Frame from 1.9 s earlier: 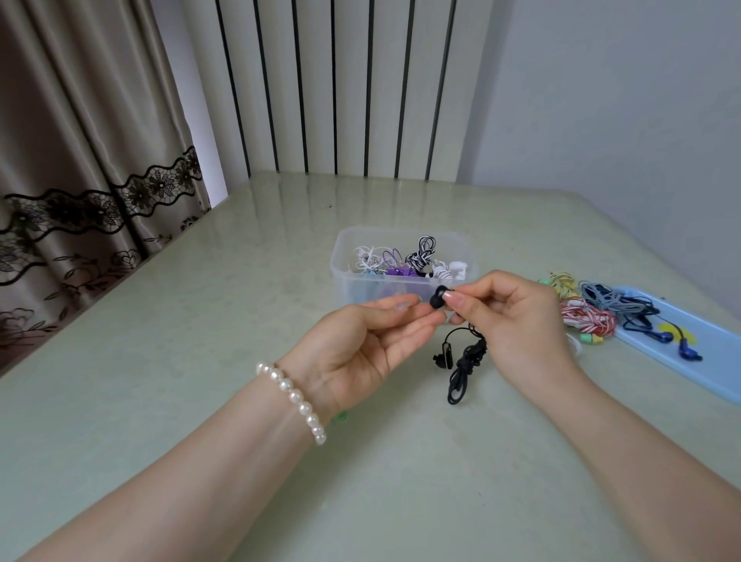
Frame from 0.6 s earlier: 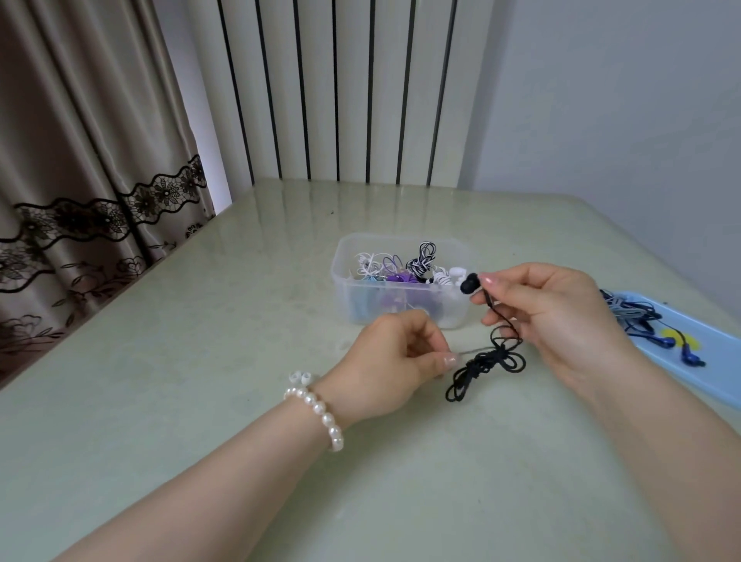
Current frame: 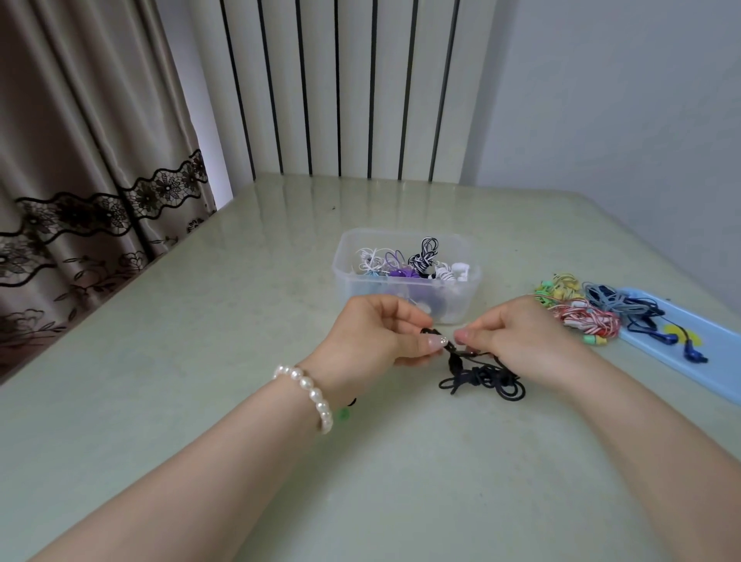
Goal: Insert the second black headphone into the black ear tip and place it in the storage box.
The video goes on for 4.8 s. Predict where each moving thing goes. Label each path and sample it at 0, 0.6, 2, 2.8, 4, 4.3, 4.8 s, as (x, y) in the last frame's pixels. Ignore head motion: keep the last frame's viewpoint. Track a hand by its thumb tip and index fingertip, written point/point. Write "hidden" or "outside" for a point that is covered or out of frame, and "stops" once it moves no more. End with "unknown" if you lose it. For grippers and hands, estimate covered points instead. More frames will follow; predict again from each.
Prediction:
black earphones: (480, 374) (477, 366) (471, 360) (451, 359) (442, 369) stops
black ear tip: hidden (345, 388) (388, 337) (431, 322) stops
left hand: (435, 349)/(430, 329) (381, 327)/(388, 321) (385, 329)/(382, 329) (423, 335)/(431, 322) (430, 335)/(438, 322) (430, 331)/(437, 319) (428, 318)/(435, 311)
right hand: (447, 331)/(455, 346) (437, 325)/(445, 314) (446, 318)/(443, 309) (442, 314)/(436, 307) (437, 319)/(435, 317) (432, 315)/(434, 315) (427, 310)/(433, 311)

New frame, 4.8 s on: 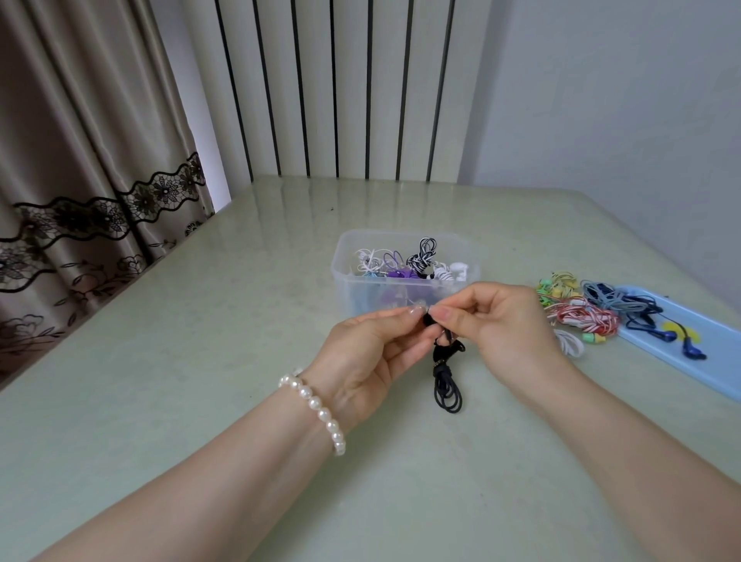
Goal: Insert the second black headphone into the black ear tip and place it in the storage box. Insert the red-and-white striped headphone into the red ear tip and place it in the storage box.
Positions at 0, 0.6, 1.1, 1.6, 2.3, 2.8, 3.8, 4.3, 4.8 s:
black earphones: (445, 369) (445, 368) (441, 361) (448, 362) (452, 383) (461, 390) (420, 236) (422, 254) (431, 251)
black ear tip: (427, 319) (432, 311) (436, 303) (434, 304) (440, 297) (439, 300) hidden hidden hidden
left hand: (427, 318)/(434, 311) (426, 321)/(422, 307) (420, 300)/(429, 298) (421, 315)/(439, 298) (429, 310)/(440, 301) (442, 311)/(447, 302) (385, 303)/(384, 310) (384, 313)/(382, 323) (391, 327)/(388, 329)
right hand: (425, 310)/(432, 312) (420, 309)/(425, 311) (448, 298)/(437, 296) (436, 298)/(441, 295) (449, 284)/(435, 296) (443, 291)/(437, 307) (420, 173)/(429, 174) (424, 222)/(417, 218) (498, 307)/(496, 305)

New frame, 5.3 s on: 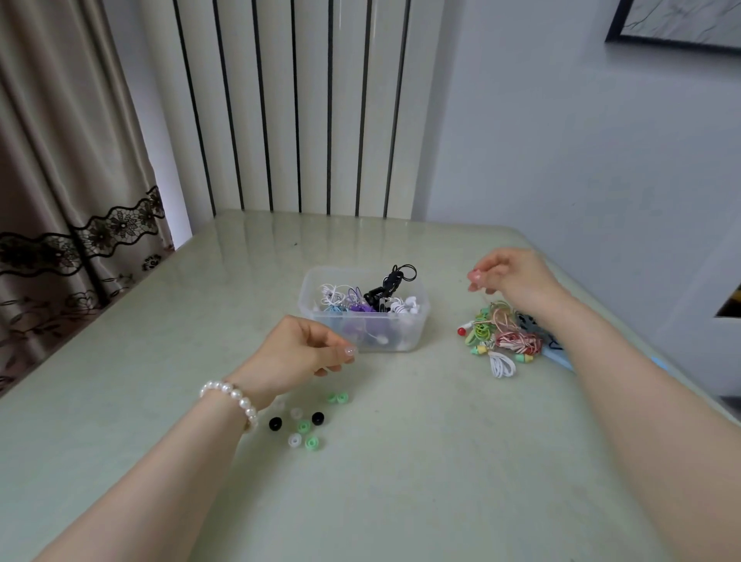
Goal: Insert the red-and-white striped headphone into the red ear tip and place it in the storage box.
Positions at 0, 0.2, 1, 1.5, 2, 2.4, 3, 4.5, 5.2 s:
red-and-white striped earphones: (511, 336) (481, 313) (408, 416) (407, 415) (407, 414) (411, 411) (414, 405) stops
translucent white ear tip: hidden (273, 404) (273, 404) (273, 404) (274, 397) (351, 347) (374, 347) (376, 346) (381, 341)
left hand: (353, 351)/(353, 356) (352, 351)/(352, 356) (289, 353)/(294, 343) (270, 409)/(277, 400) (276, 402)/(281, 389) (349, 353)/(348, 344) (376, 354)/(378, 346) (369, 357)/(386, 349) (375, 356)/(391, 344)
right hand: (469, 278)/(473, 273) (491, 227)/(498, 224) (370, 352)/(366, 347) (367, 367)/(365, 361) (371, 365)/(368, 357) (376, 351)/(373, 348) (387, 342)/(374, 332) (381, 345)/(376, 337) (385, 337)/(383, 333)

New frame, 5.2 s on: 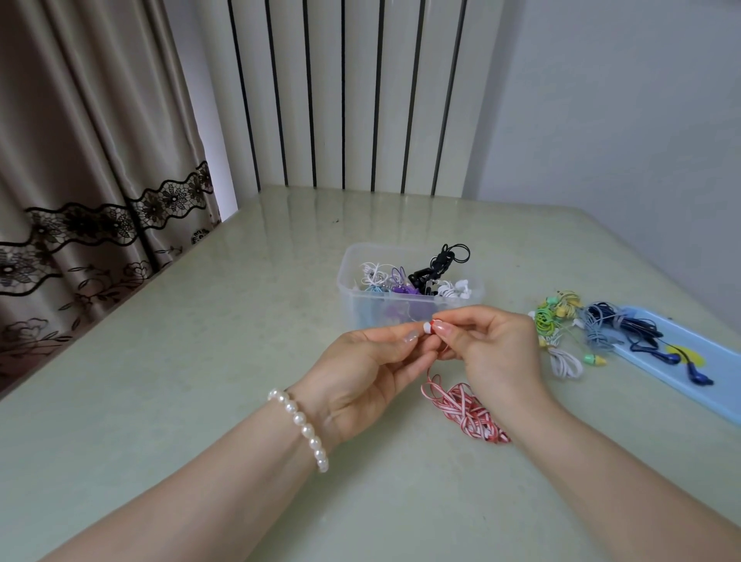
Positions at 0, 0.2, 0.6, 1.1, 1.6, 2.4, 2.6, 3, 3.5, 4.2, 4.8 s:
translucent white ear tip: (426, 328) (430, 326) (431, 319) (435, 324) (432, 322) (428, 319) (423, 322) (422, 311) (420, 324) (436, 372) (433, 366)
left hand: (420, 345)/(439, 332) (422, 344)/(441, 331) (429, 342)/(450, 325) (425, 340)/(449, 331) (424, 340)/(446, 329) (421, 322)/(430, 320) (422, 328)/(423, 323) (416, 320)/(419, 309) (418, 336)/(426, 336) (357, 351)/(365, 343) (313, 395)/(325, 383)
right hand: (432, 324)/(430, 319) (436, 321)/(435, 316) (442, 313)/(431, 311) (439, 325)/(439, 315) (434, 324)/(432, 317) (432, 324)/(428, 309) (429, 328)/(425, 308) (434, 322)/(425, 307) (423, 331)/(412, 324) (445, 363)/(450, 362) (488, 412)/(479, 407)

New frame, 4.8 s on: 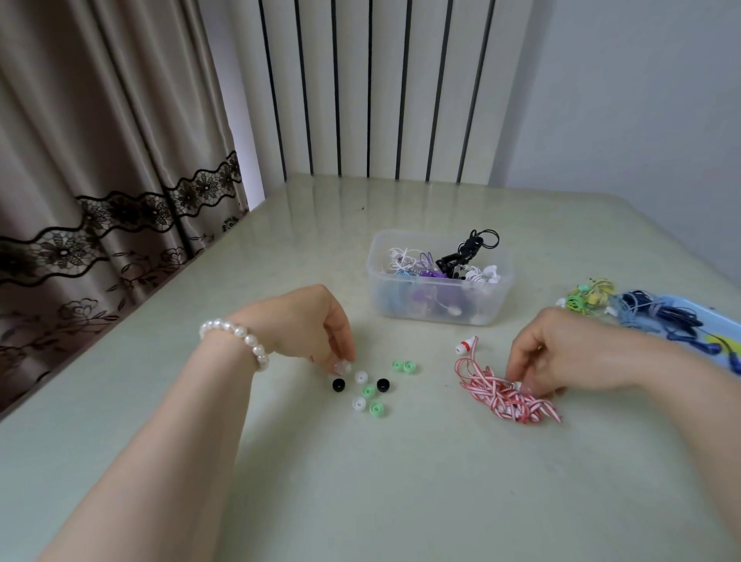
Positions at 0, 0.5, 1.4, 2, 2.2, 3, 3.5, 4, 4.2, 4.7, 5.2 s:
translucent white ear tip: (343, 367) (368, 335) (452, 315) (457, 313) (457, 314) (455, 313) (459, 306) (468, 292) (459, 297) (459, 307) (439, 319)
left hand: (345, 373)/(356, 361) (365, 340)/(375, 332) (451, 317)/(454, 313) (457, 318)/(459, 318) (455, 320)/(465, 320) (454, 329)/(459, 319) (451, 316)/(462, 303) (446, 297)/(459, 293) (457, 307)/(466, 303) (471, 306)/(471, 292) (442, 323)/(443, 314)
right hand: (516, 395)/(507, 389) (517, 333)/(511, 324) (479, 295)/(469, 299) (459, 306)/(466, 317) (457, 311)/(463, 318) (454, 307)/(453, 318) (464, 300)/(459, 310) (467, 285)/(465, 289) (461, 289)/(454, 305) (460, 300)/(453, 320) (471, 409)/(485, 370)

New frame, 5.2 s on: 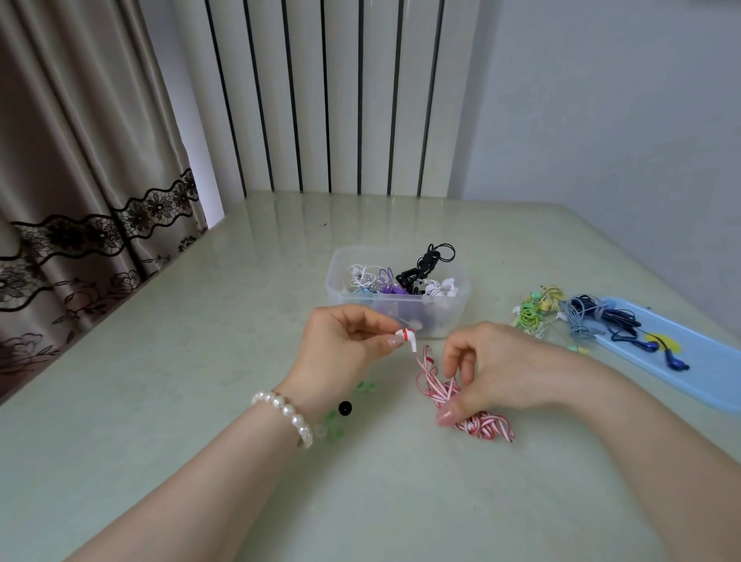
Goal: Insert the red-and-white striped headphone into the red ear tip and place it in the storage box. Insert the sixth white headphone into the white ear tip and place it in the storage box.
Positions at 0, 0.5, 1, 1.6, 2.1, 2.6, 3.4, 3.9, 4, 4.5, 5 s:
red-and-white striped earphones: (465, 411) (454, 264) (401, 271) stops
white earphones: (550, 355) (550, 355) (550, 355) (550, 355) (560, 359) (514, 300) (454, 302) (459, 382) (453, 388) (401, 340) (450, 372)
green earphones: (530, 314) (530, 314) (530, 314) (530, 314) (530, 314) (500, 339) hidden hidden hidden (504, 332) (504, 332)
left hand: (402, 340)/(402, 332) (374, 308)/(378, 308) (370, 326)/(369, 330) (378, 343)/(381, 341) (387, 352)/(391, 354) (390, 350)/(395, 349) (394, 332)/(404, 321) (408, 336)/(429, 341) (401, 320)/(432, 343) (372, 281)/(411, 319) (346, 283)/(372, 292)
right hand: (433, 426)/(446, 384) (444, 255)/(455, 239) (386, 263)/(400, 251) (505, 279)/(502, 271) (540, 361)/(543, 346) (522, 296)/(500, 290) (472, 311)/(451, 295) (432, 341)/(423, 329) (405, 359)/(404, 341) (396, 343)/(394, 338) (447, 294)/(445, 302)

